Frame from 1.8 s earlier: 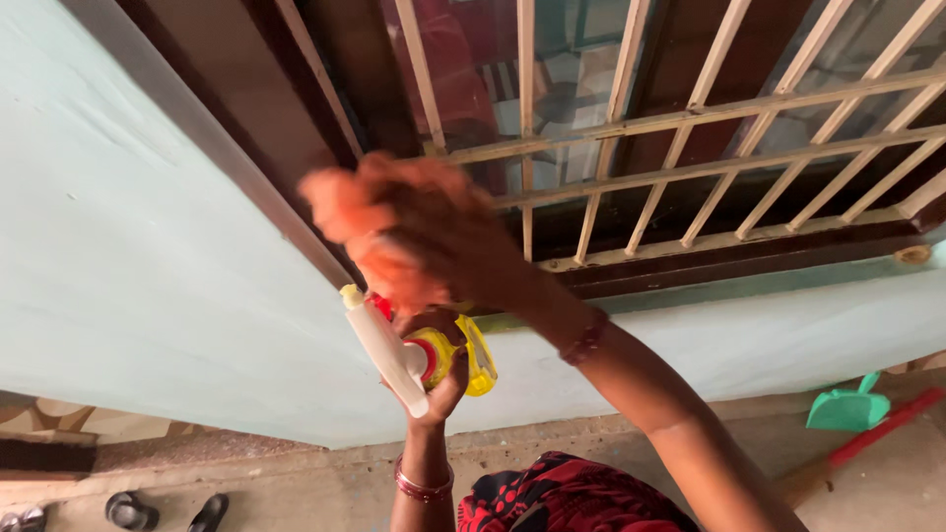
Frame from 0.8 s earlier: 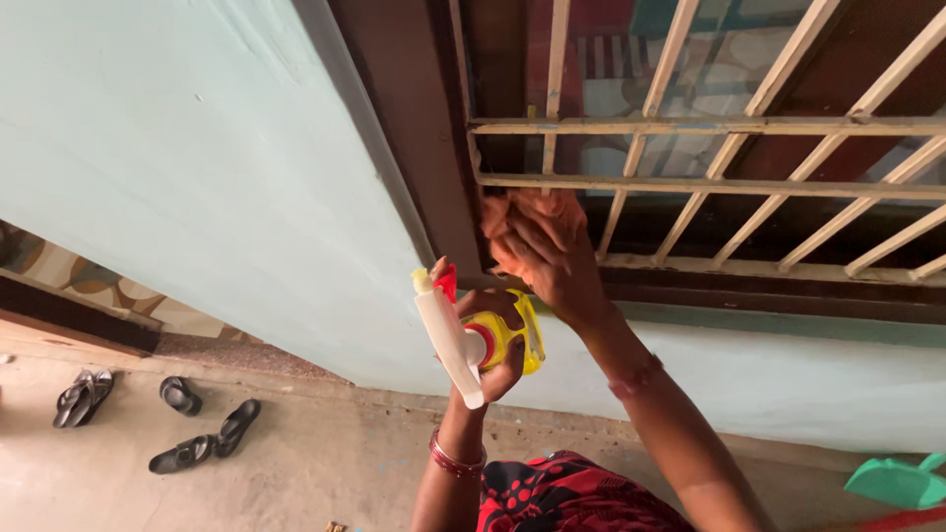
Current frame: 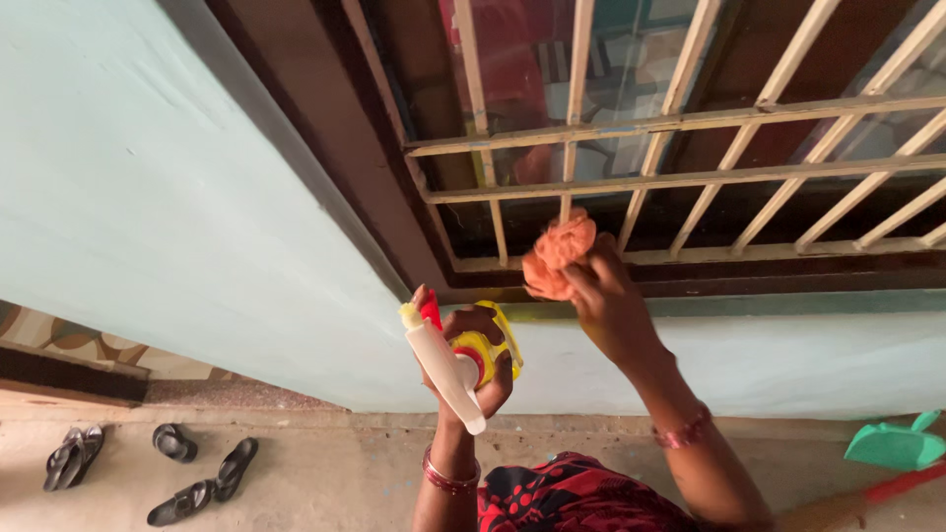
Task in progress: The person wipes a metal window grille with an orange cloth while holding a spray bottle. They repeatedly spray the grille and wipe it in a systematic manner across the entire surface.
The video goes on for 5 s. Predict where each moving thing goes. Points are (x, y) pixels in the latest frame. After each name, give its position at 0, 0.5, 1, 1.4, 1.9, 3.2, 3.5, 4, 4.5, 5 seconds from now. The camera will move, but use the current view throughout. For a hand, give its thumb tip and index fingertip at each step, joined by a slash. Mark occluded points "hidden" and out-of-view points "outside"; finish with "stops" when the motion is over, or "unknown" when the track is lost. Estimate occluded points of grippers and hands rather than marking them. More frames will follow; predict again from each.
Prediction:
orange cloth: (559, 256) (613, 238) (706, 201) (716, 254) (745, 230) (886, 188) outside (931, 205) outside outside
yellow spray bottle with white head: (464, 361) (467, 350) (582, 334) (622, 322) (621, 322) (833, 310) (866, 304) (876, 312) (862, 315) (872, 332)
left hand: (508, 343)/(478, 317) (506, 329)/(458, 292) (627, 338)/(558, 255) (656, 334)/(601, 243) (661, 332)/(598, 244) (876, 322)/(831, 217) (897, 324)/(870, 217) (908, 328)/(876, 221) (888, 332)/(862, 228) (887, 343)/(882, 242)
right hand: (573, 288)/(568, 269) (602, 256)/(603, 225) (678, 214)/(719, 172) (703, 261)/(713, 237) (729, 236)/(762, 210) (869, 206)/outside (929, 230)/outside (926, 219)/outside outside outside

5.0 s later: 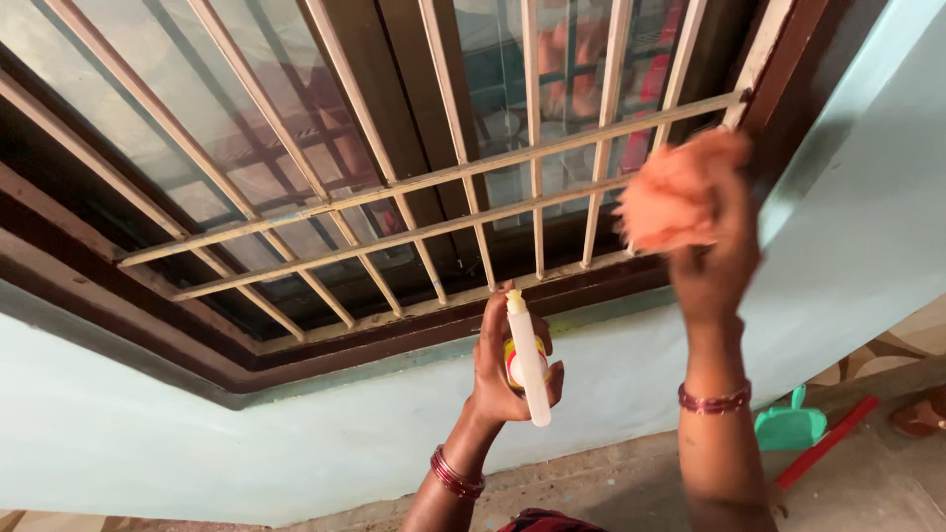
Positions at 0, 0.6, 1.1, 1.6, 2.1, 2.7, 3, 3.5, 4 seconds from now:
orange cloth: (680, 192) (685, 118) (610, 143) (575, 186) (550, 173) (477, 165) (491, 168) (445, 191) (366, 252)
yellow spray bottle with white head: (528, 358) (488, 351) (509, 368) (508, 376) (508, 384) (495, 399) (486, 396) (403, 393) (316, 390)
left hand: (555, 363)/(505, 284) (530, 351)/(482, 293) (544, 369)/(490, 296) (541, 378)/(489, 307) (539, 384)/(489, 320) (531, 403)/(480, 336) (505, 380)/(490, 334) (443, 385)/(356, 339) (352, 381)/(261, 348)
right hand: (675, 214)/(709, 166) (678, 117)/(716, 89) (603, 150)/(627, 95) (543, 203)/(554, 150) (533, 166)/(542, 126) (463, 200)/(465, 140) (490, 185)/(478, 137) (419, 196)/(412, 172) (372, 259)/(353, 232)

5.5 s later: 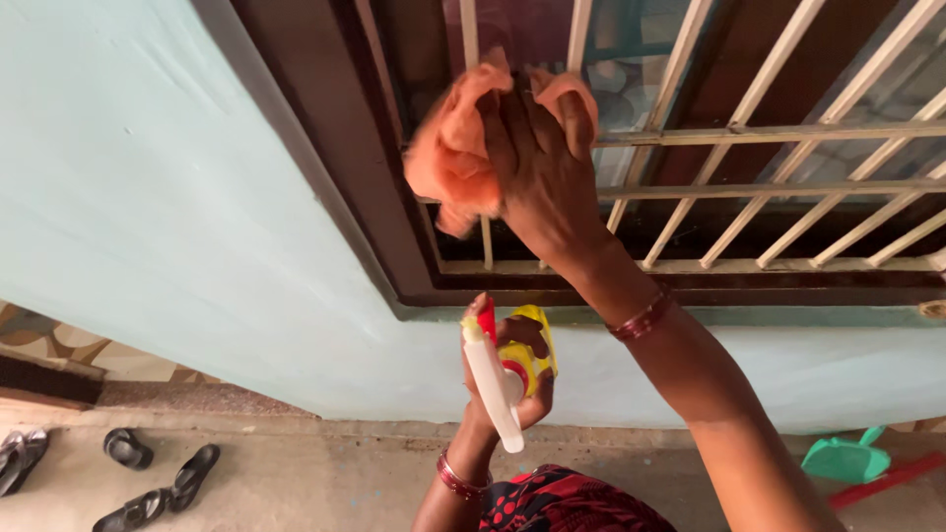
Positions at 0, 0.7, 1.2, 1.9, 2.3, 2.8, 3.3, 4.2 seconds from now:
orange cloth: (485, 140) (472, 151) (472, 161) (509, 227) (458, 215) (523, 222) (621, 228) (622, 220)
yellow spray bottle with white head: (508, 371) (525, 374) (512, 378) (525, 382) (522, 387) (516, 388) (522, 385) (528, 362)
left hand: (550, 365)/(500, 312) (560, 375)/(509, 305) (553, 374)/(529, 337) (564, 370)/(526, 324) (558, 382)/(545, 344) (558, 385)/(525, 329) (560, 383)/(509, 318) (570, 365)/(503, 289)
right hand: (467, 171)/(489, 96) (477, 148)/(471, 130) (469, 153)/(454, 131) (505, 267)/(480, 232) (467, 219)/(432, 176) (518, 229)/(520, 186) (617, 230)/(614, 200) (624, 215)/(655, 173)

